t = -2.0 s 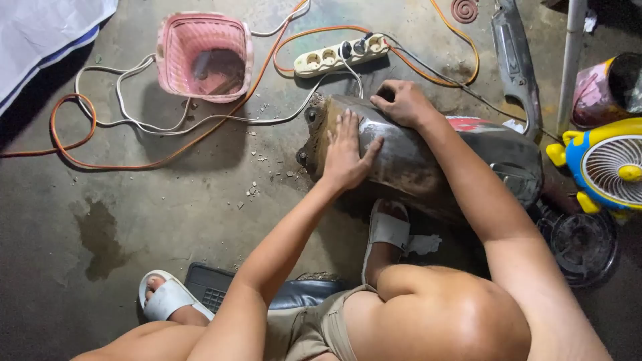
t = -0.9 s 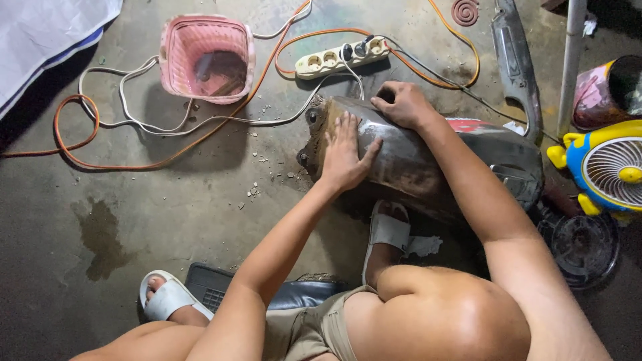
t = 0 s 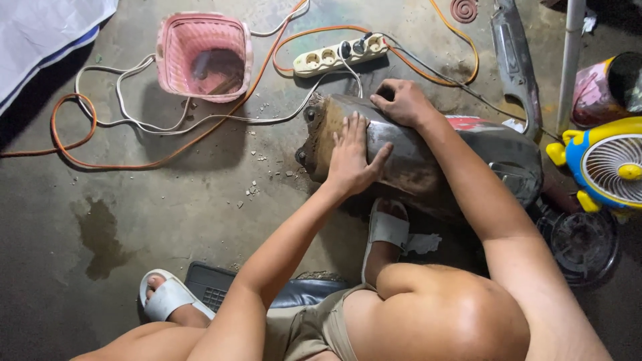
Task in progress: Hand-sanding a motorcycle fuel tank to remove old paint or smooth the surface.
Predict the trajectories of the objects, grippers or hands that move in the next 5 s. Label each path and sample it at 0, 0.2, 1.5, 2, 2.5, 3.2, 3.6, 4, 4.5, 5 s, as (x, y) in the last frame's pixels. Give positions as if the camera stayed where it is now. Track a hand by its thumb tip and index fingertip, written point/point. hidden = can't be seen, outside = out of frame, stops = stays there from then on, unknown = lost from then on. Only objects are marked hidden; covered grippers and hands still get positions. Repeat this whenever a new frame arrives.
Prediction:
brown sandpaper piece: (355, 135) (349, 134) (347, 132) (350, 131) (341, 126) (340, 115) (343, 137) (337, 124) (343, 119) (338, 150)
left hand: (391, 147)/(361, 117) (387, 144)/(356, 116) (386, 143)/(358, 113) (387, 140)/(357, 112) (371, 132)/(346, 109) (368, 116)/(349, 98) (373, 135)/(346, 119) (369, 129)/(346, 111) (370, 121)/(347, 101) (365, 157)/(339, 133)

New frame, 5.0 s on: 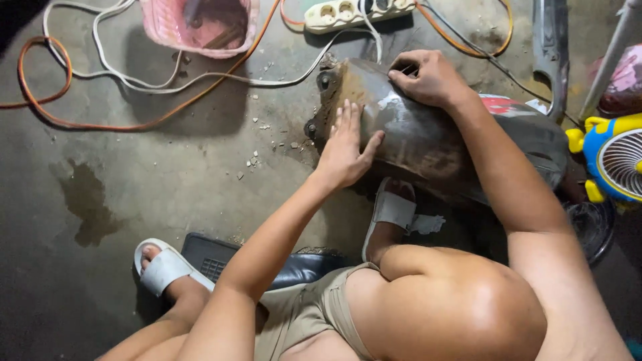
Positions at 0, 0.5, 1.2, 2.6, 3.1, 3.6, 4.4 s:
brown sandpaper piece: (349, 125) (353, 128) (354, 88) (357, 101) (359, 101) (356, 91) (354, 99)
left hand: (380, 137)/(351, 106) (386, 148)/(357, 109) (393, 107)/(363, 69) (395, 122)/(363, 78) (397, 117)/(367, 79) (392, 107)/(366, 71) (387, 118)/(363, 78)
right hand: (395, 75)/(395, 70) (394, 73)/(367, 73) (393, 59)/(391, 52) (387, 62)/(386, 61) (388, 66)/(387, 66) (385, 67)/(386, 67) (383, 60)/(384, 61)

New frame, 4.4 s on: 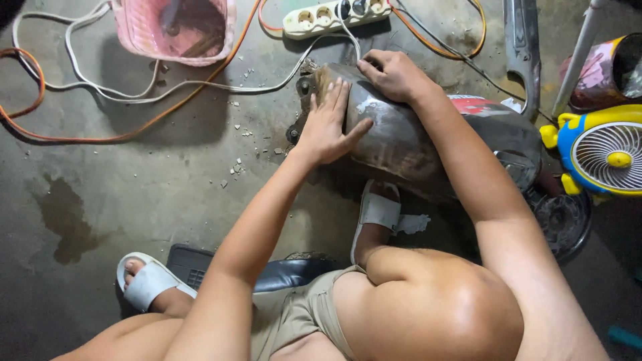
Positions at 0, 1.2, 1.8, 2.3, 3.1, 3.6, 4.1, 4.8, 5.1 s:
brown sandpaper piece: (336, 104) (339, 91) (335, 103) (343, 77) (339, 81) (341, 93) (336, 105) (340, 107) (347, 86)
left hand: (369, 123)/(344, 83) (370, 108)/(346, 70) (363, 120)/(346, 82) (374, 89)/(353, 57) (372, 93)/(347, 61) (374, 109)/(349, 72) (366, 120)/(348, 84) (373, 125)/(351, 86) (382, 101)/(356, 66)

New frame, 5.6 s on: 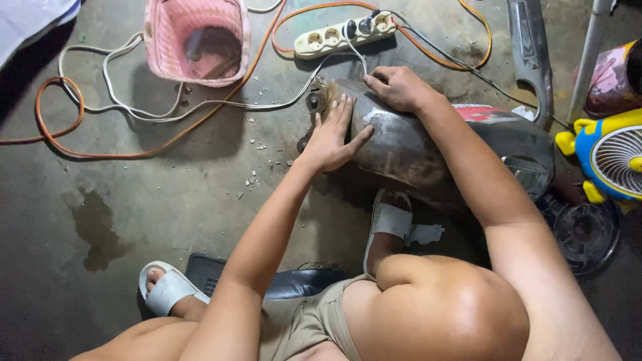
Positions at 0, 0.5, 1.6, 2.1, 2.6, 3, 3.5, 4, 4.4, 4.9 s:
brown sandpaper piece: (340, 117) (344, 96) (341, 104) (343, 116) (345, 97) (347, 118) (341, 99) (347, 119) (342, 96) (340, 119)
left hand: (369, 132)/(350, 98) (379, 105)/(350, 78) (377, 112)/(350, 87) (378, 123)/(353, 97) (382, 102)/(356, 83) (376, 124)/(357, 100) (379, 105)/(350, 81) (382, 127)/(356, 102) (377, 104)/(347, 80) (372, 133)/(346, 102)

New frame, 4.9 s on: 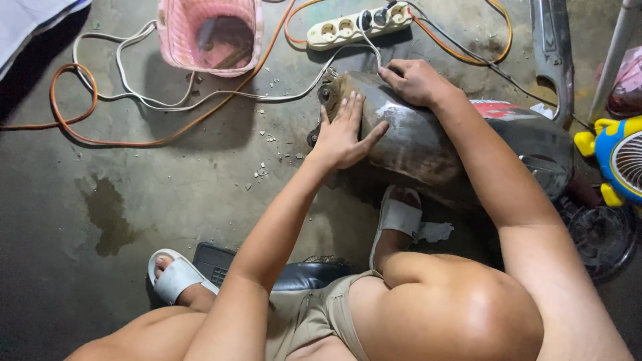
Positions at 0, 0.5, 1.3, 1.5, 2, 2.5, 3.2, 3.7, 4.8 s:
brown sandpaper piece: (350, 114) (354, 102) (354, 146) (341, 130) (359, 121) (365, 120) (354, 102) (353, 103) (357, 112)
left hand: (383, 129)/(357, 97) (390, 118)/(360, 82) (359, 162)/(353, 128) (331, 138)/(320, 101) (350, 127)/(347, 105) (356, 148)/(371, 111) (387, 119)/(360, 83) (386, 120)/(358, 83) (393, 130)/(364, 95)

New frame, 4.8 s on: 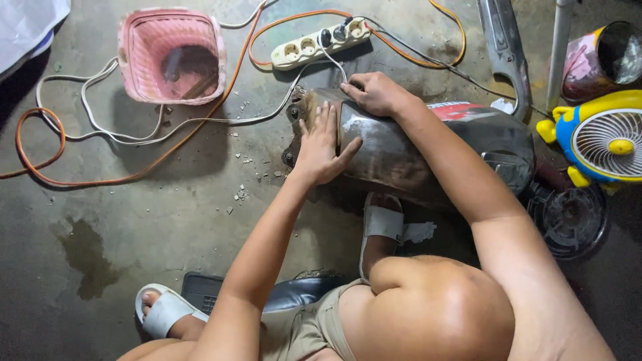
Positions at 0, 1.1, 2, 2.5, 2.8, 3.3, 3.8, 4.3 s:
brown sandpaper piece: (327, 125) (323, 120) (325, 104) (323, 125) (324, 125) (326, 105) (323, 130) (323, 111)
left hand: (363, 140)/(332, 108) (359, 134)/(330, 103) (356, 109)/(333, 88) (357, 139)/(328, 108) (357, 140)/(328, 108) (358, 112)/(333, 89) (361, 148)/(331, 111) (354, 123)/(332, 93)

